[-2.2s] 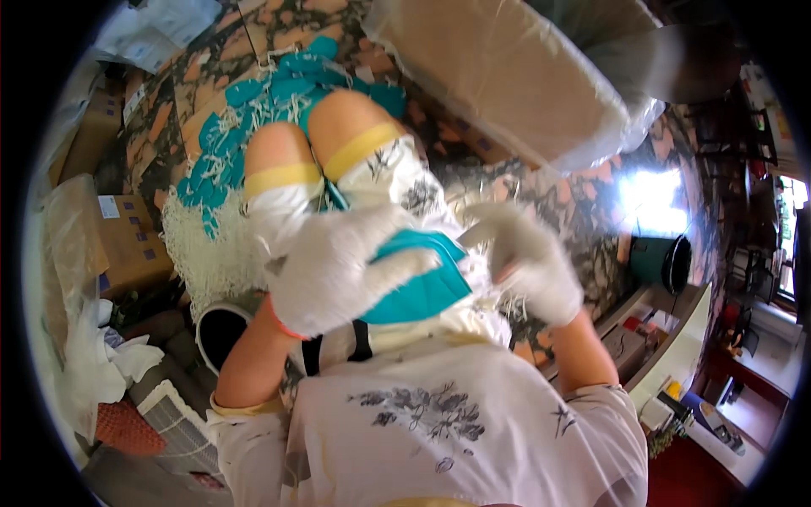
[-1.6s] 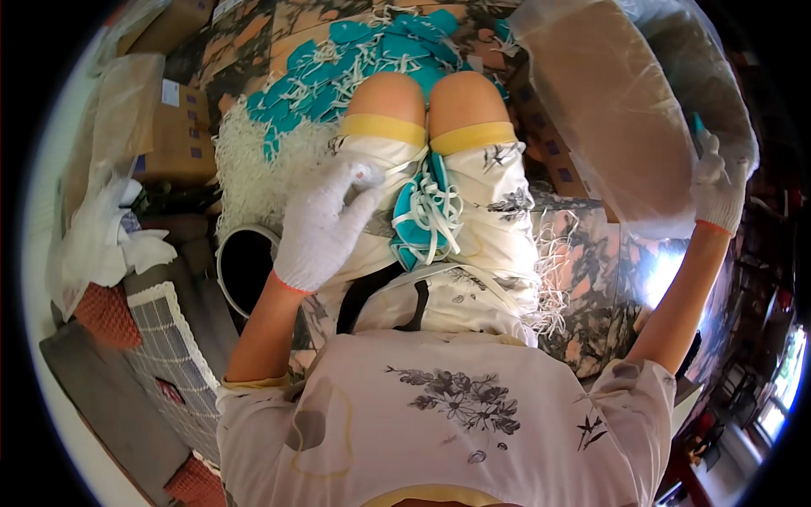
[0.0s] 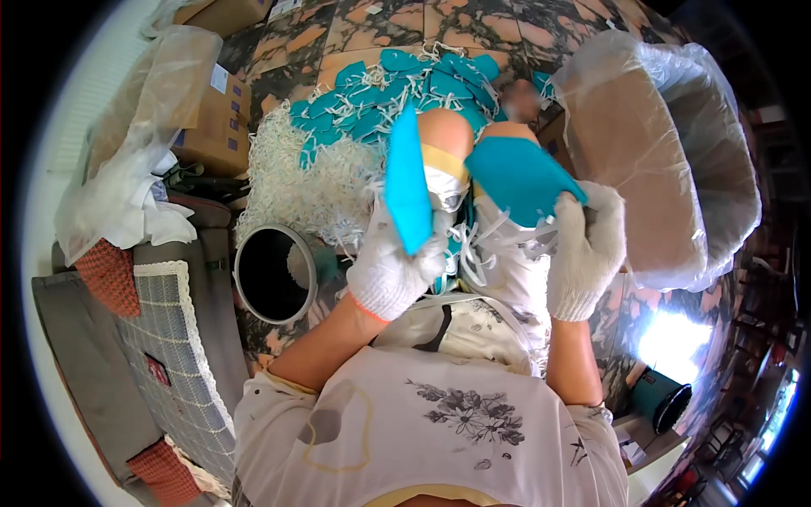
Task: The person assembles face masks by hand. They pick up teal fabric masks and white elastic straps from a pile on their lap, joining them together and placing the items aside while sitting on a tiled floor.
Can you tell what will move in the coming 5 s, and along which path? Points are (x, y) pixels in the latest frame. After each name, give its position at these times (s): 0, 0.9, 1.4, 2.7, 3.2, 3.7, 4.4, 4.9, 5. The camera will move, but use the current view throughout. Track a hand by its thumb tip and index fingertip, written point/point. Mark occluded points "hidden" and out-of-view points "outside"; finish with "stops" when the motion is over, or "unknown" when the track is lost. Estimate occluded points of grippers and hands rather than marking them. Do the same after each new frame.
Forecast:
stack of teal face masks: (520, 177) (557, 154) (526, 133) (574, 64) (655, 56) (658, 62) (662, 63) (658, 66) (657, 69)
left hand: (404, 212)/(427, 199) (509, 271)/(526, 249) (494, 149)/(511, 117) (473, 150)/(493, 124) (524, 223)/(538, 209) (516, 207)/(535, 217) (500, 187)/(523, 202) (506, 201)/(520, 208) (511, 203)/(525, 207)
right hand: (561, 200)/(568, 193) (579, 191)/(593, 178) (565, 176)/(572, 134) (555, 120)/(547, 95) (611, 79)/(598, 47) (607, 90)/(615, 47) (651, 26)/(617, 10) (653, 47)/(627, 29) (637, 51)/(618, 23)

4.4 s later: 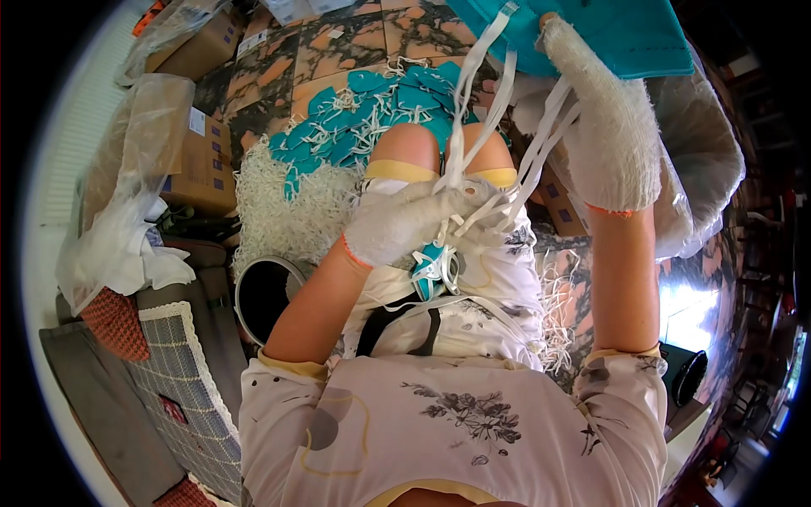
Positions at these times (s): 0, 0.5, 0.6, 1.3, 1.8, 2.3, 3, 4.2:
stack of teal face masks: (589, 32) (590, 36) (589, 39) (698, 78) (487, 300) (558, 399) (603, 196) (464, 284)
left hand: (463, 189)/(492, 199) (473, 201)/(491, 205) (478, 202)/(495, 204) (449, 255)/(453, 272) (464, 272)/(460, 279) (440, 365)/(458, 353) (282, 295)/(269, 282) (413, 280)/(432, 268)
right hand: outside (578, 18)/(555, 7) (563, 27)/(545, 5) (671, 74)/(672, 84) (491, 288)/(471, 258) (539, 397)/(520, 385) (589, 220)/(585, 210) (484, 265)/(469, 225)

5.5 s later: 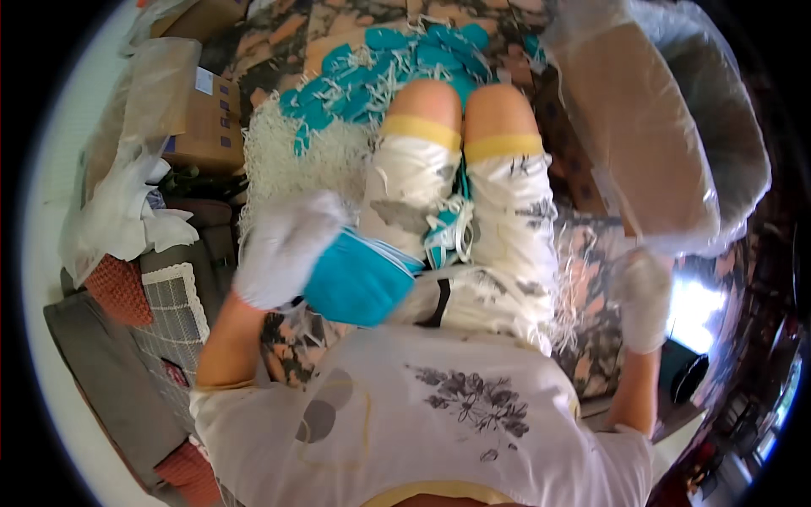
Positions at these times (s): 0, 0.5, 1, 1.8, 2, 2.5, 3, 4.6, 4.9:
stack of teal face masks: (359, 279) (424, 271) (447, 237) (344, 207) (419, 260) (419, 265) (237, 193) hidden hidden
stack of teal face masks: (446, 233) (446, 233) (446, 233) (446, 233) (446, 233) (446, 233) (446, 233) (453, 211) (448, 226)
bunch of white elastic straps: hidden hidden (494, 198) (609, 249) (508, 210) (513, 191) (627, 277) hidden hidden
left hand: (317, 209)/(320, 231) (430, 170)/(455, 157) (467, 205)/(449, 171) (319, 164)/(318, 169) (418, 212)/(410, 205) (409, 216)/(409, 206) (228, 159)/(242, 162) (456, 245)/(428, 221) (444, 245)/(421, 231)
right hand: (628, 269)/(621, 267) (434, 260)/(440, 195) (476, 227)/(483, 195) (614, 247)/(592, 242) (440, 285)/(453, 199) (504, 212)/(477, 196) (614, 273)/(614, 284) (571, 157)/(565, 150) (466, 195)/(456, 188)

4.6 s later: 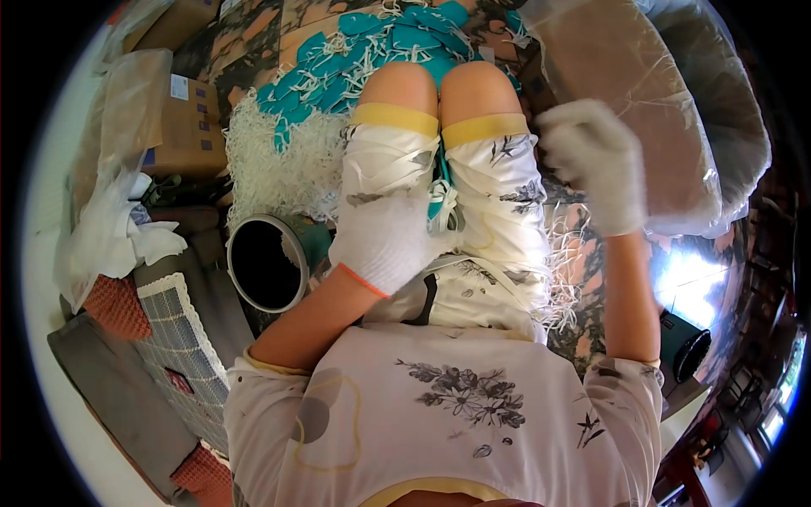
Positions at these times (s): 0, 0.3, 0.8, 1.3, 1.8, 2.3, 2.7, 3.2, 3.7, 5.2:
stack of teal face masks: (440, 198) (435, 214) (382, 223) (392, 228) (465, 153) (460, 141) (421, 169) (418, 221) (444, 146) (405, 100)
left hand: (445, 233)/(414, 209) (432, 233)/(408, 220) (349, 198)/(368, 189) (394, 253)/(356, 192) (357, 261)/(371, 228) (286, 180)/(328, 155) (349, 170)/(376, 166) (382, 212)/(397, 182) (363, 166)/(385, 161) (349, 73)/(356, 63)
right hand: (563, 136)/(556, 129) (453, 179)/(442, 173) (451, 174)/(440, 163) (460, 166)/(447, 159) (500, 122)/(503, 112) (519, 133)/(520, 123) (494, 170)/(494, 148) (466, 232)/(444, 214) (515, 114)/(527, 120) (507, 181)/(532, 68)

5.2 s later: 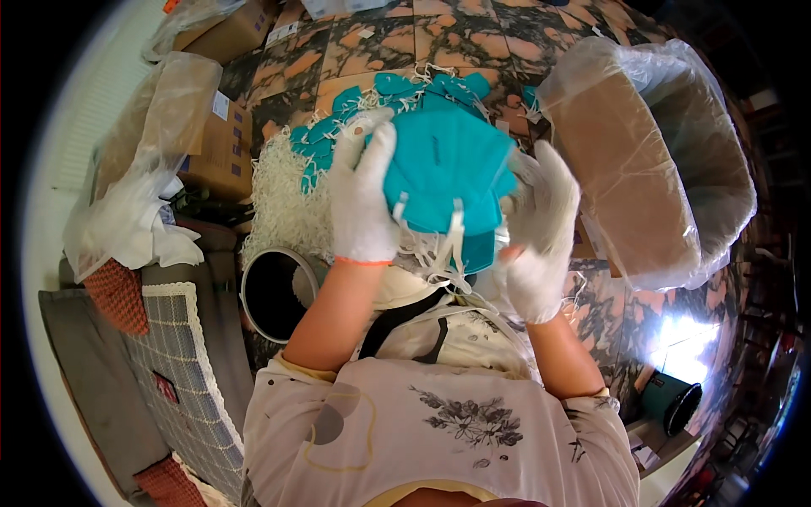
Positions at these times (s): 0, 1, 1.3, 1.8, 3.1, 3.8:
stack of teal face masks: (446, 167) (534, 114) (578, 91) (584, 100) (419, 66) (512, 121)
left hand: (401, 137)/(404, 129) (492, 202)/(500, 205) (480, 254)/(481, 264) (399, 273)/(409, 289) (379, 67)/(398, 85) (483, 122)/(497, 117)
right hand: (517, 232)/(539, 148) (530, 155)/(526, 147) (569, 149)/(561, 142) (573, 161)/(580, 121) (538, 221)/(523, 213) (510, 173)/(519, 136)

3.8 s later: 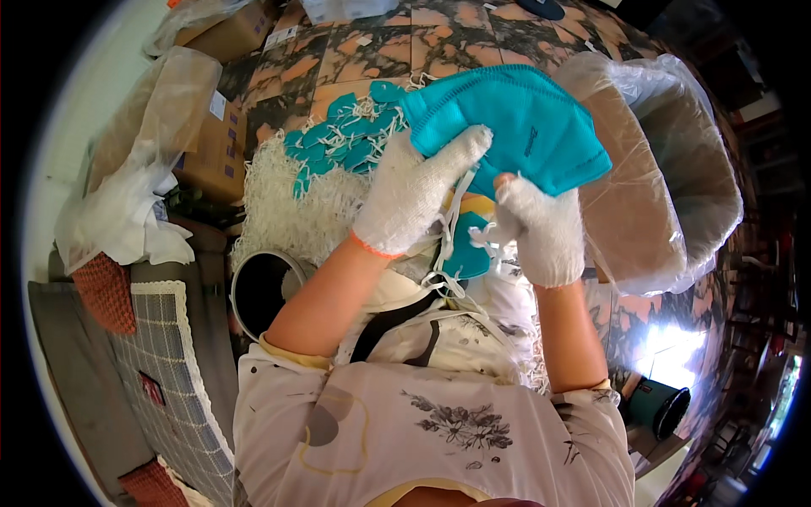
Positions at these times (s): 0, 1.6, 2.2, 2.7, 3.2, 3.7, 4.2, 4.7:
stack of teal face masks: (509, 129) (710, 185) (502, 389) (506, 422) (646, 176) (622, 119) (611, 115) (613, 118)
left hand: (483, 129)/(495, 125) (416, 249)/(420, 261) (435, 323)/(449, 315) (340, 368)/(350, 355) (298, 277)/(288, 257) (499, 257)/(521, 242) (513, 265)/(519, 264) (509, 272)/(529, 264)
right hand: (506, 177)/(514, 144) (678, 182)/(672, 167) (485, 366)/(478, 351) (537, 411)/(525, 400) (669, 209)/(646, 174) (645, 148)/(618, 115) (642, 139)/(611, 106) unknown

